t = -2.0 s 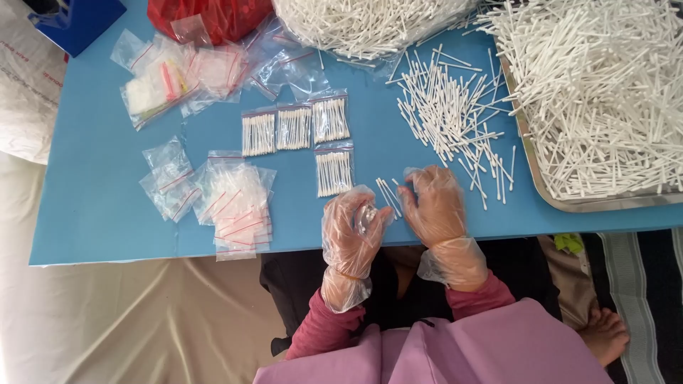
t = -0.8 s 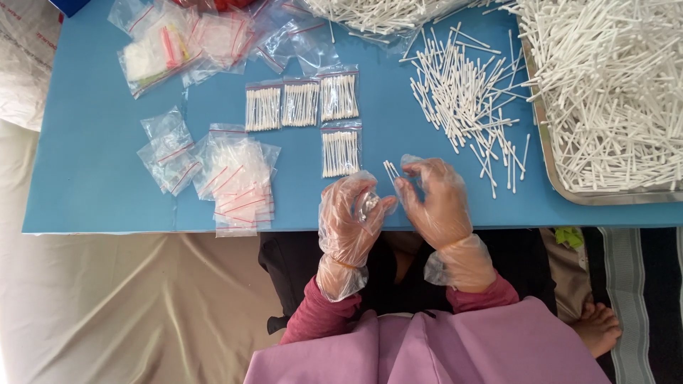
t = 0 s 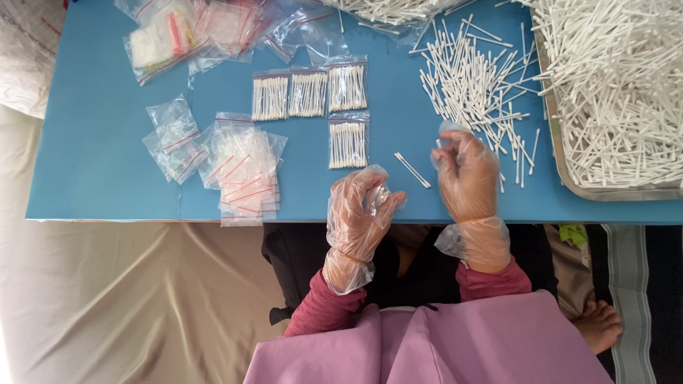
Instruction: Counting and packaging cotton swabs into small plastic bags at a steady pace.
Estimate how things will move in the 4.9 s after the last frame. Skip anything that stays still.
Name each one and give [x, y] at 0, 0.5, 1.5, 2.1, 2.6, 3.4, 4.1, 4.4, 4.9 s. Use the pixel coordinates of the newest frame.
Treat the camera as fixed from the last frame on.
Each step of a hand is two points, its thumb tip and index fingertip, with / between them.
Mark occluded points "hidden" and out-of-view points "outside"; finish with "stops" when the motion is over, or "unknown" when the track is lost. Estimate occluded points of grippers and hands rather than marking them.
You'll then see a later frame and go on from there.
small zip bag of cotton swabs: [378, 199] [388, 202] [375, 203] [398, 211] [383, 206] [398, 209] [413, 200] [429, 196] [452, 159]
white cotton swab: [414, 169] [414, 169] [437, 150] [411, 200] hidden hidden hidden hidden hidden
white cotton swab: [411, 171] [411, 171] [411, 171] [411, 171] [403, 165] [407, 201] hidden hidden hidden
left hand: [405, 193]/[382, 177] [416, 203]/[403, 177] [402, 196]/[381, 180] [415, 204]/[406, 182] [408, 199]/[391, 184] [416, 197]/[405, 175] [439, 228]/[446, 170] [465, 240]/[455, 135] [463, 174]/[449, 155]
right hand: [438, 147]/[441, 138] [392, 207]/[396, 206] [444, 155]/[441, 144] [416, 214]/[411, 203] [404, 165]/[414, 167] [403, 208]/[411, 203] [417, 219]/[419, 198] [434, 226]/[425, 200] [442, 165]/[454, 173]

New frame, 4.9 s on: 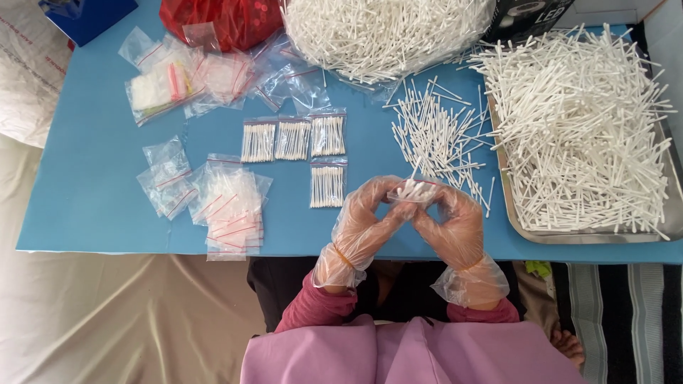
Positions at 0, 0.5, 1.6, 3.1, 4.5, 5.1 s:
small zip bag of cotton swabs: [412, 193] [392, 189] [394, 204] [397, 220] [384, 211] [388, 206]
left hand: [420, 207]/[409, 190] [395, 198]/[387, 198] [390, 201]/[384, 203] [395, 218]/[388, 223] [394, 206]/[389, 203] [388, 203]/[379, 210]
right hand: [403, 199]/[414, 205] [390, 203]/[400, 205] [394, 201]/[399, 202] [393, 203]/[414, 182] [384, 210]/[390, 208] [378, 214]/[390, 212]

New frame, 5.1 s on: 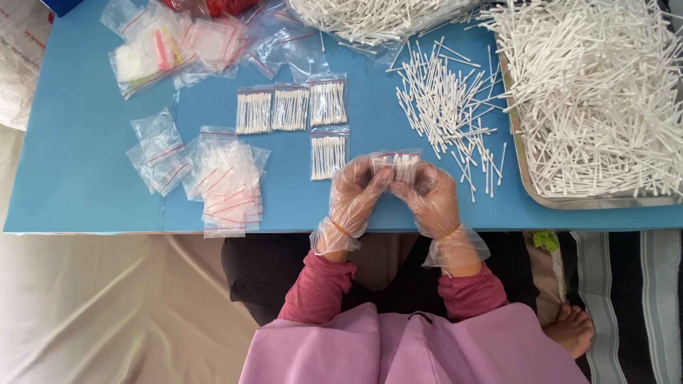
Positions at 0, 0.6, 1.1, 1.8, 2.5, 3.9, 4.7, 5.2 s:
small zip bag of cotton swabs: [396, 171] [394, 171] [397, 166] [406, 166] [412, 180] [409, 191] [409, 196] [410, 198]
left hand: [397, 167]/[387, 174] [389, 168]/[383, 171] [386, 167]/[381, 168] [411, 169]/[409, 166] [413, 178]/[411, 175] [404, 185]/[407, 182] [405, 184]/[408, 182] [407, 185]/[412, 186]
right hand: [384, 182]/[398, 179] [388, 175]/[399, 176] [398, 169]/[408, 176] [413, 164]/[421, 168] [424, 178]/[429, 177] [418, 191]/[431, 176] [419, 187]/[424, 172] [414, 190]/[413, 180]

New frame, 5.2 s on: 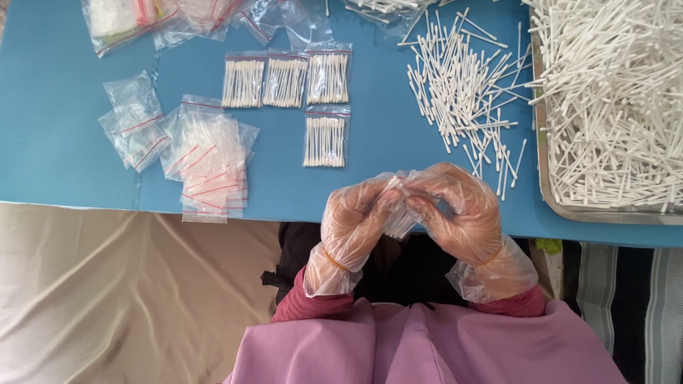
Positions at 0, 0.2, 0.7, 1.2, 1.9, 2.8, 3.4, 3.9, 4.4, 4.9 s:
small zip bag of cotton swabs: [401, 205] [399, 207] [399, 211] [405, 213] [405, 209] [410, 200] [416, 207] [409, 196] [405, 195] [403, 197]
left hand: [400, 189]/[405, 190] [400, 187]/[407, 189] [385, 191]/[390, 215] [415, 205]/[410, 205] [408, 198]/[413, 201] [403, 190]/[406, 196] [415, 197]/[414, 204] [393, 197]/[402, 189] [385, 194]/[389, 186] [397, 194]/[401, 189]
right hand: [407, 195]/[407, 184] [404, 198]/[412, 176] [403, 205]/[402, 184] [409, 200]/[407, 193] [416, 202]/[418, 191] [410, 191]/[411, 185] [421, 197]/[430, 200] [418, 194]/[421, 189] [425, 192]/[424, 193] [406, 192]/[409, 194]

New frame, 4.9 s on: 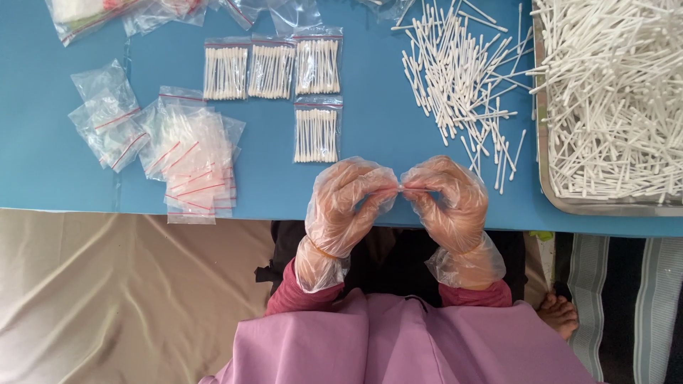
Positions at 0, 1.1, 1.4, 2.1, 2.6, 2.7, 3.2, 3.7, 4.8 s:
small zip bag of cotton swabs: [400, 190] [392, 206] [387, 200] [381, 191] [382, 189] [381, 188] [384, 189] [383, 192] [385, 212]
left hand: [394, 187]/[398, 182] [402, 205]/[394, 198] [390, 193]/[397, 196] [382, 183]/[386, 198] [380, 187]/[383, 198] [377, 187]/[381, 198] [378, 188]/[379, 197] [380, 190]/[383, 199] [369, 193]/[371, 194]
right hand: [404, 184]/[406, 186] [426, 191]/[409, 200] [411, 188]/[397, 197] [396, 181]/[383, 183] [398, 181]/[386, 180] [398, 180]/[384, 180] [397, 180]/[383, 184] [399, 183]/[387, 183] [399, 190]/[402, 191]

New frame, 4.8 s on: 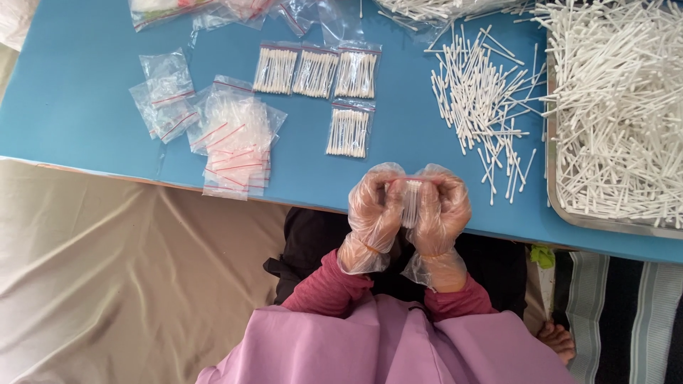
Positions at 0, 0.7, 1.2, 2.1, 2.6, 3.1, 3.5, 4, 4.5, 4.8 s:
small zip bag of cotton swabs: [412, 199] [410, 201] [415, 188] [410, 195] [341, 148] [289, 117] [286, 120] [307, 108] [336, 104] [336, 104]
left hand: [401, 179]/[401, 181] [402, 180]/[402, 183] [395, 175]/[398, 180] [409, 189]/[406, 200] [324, 156]/[318, 162] [294, 115]/[277, 112] [293, 124]/[287, 122] [326, 119]/[311, 121] [468, 130]/[454, 120] [483, 113]/[474, 80]
right hand: [426, 182]/[427, 185] [424, 180]/[420, 192] [413, 181]/[409, 185] [425, 184]/[420, 185] [339, 157]/[362, 122] [306, 114]/[317, 97] [311, 118]/[321, 123] [354, 116]/[352, 118] [490, 131]/[485, 128] [509, 114]/[504, 99]

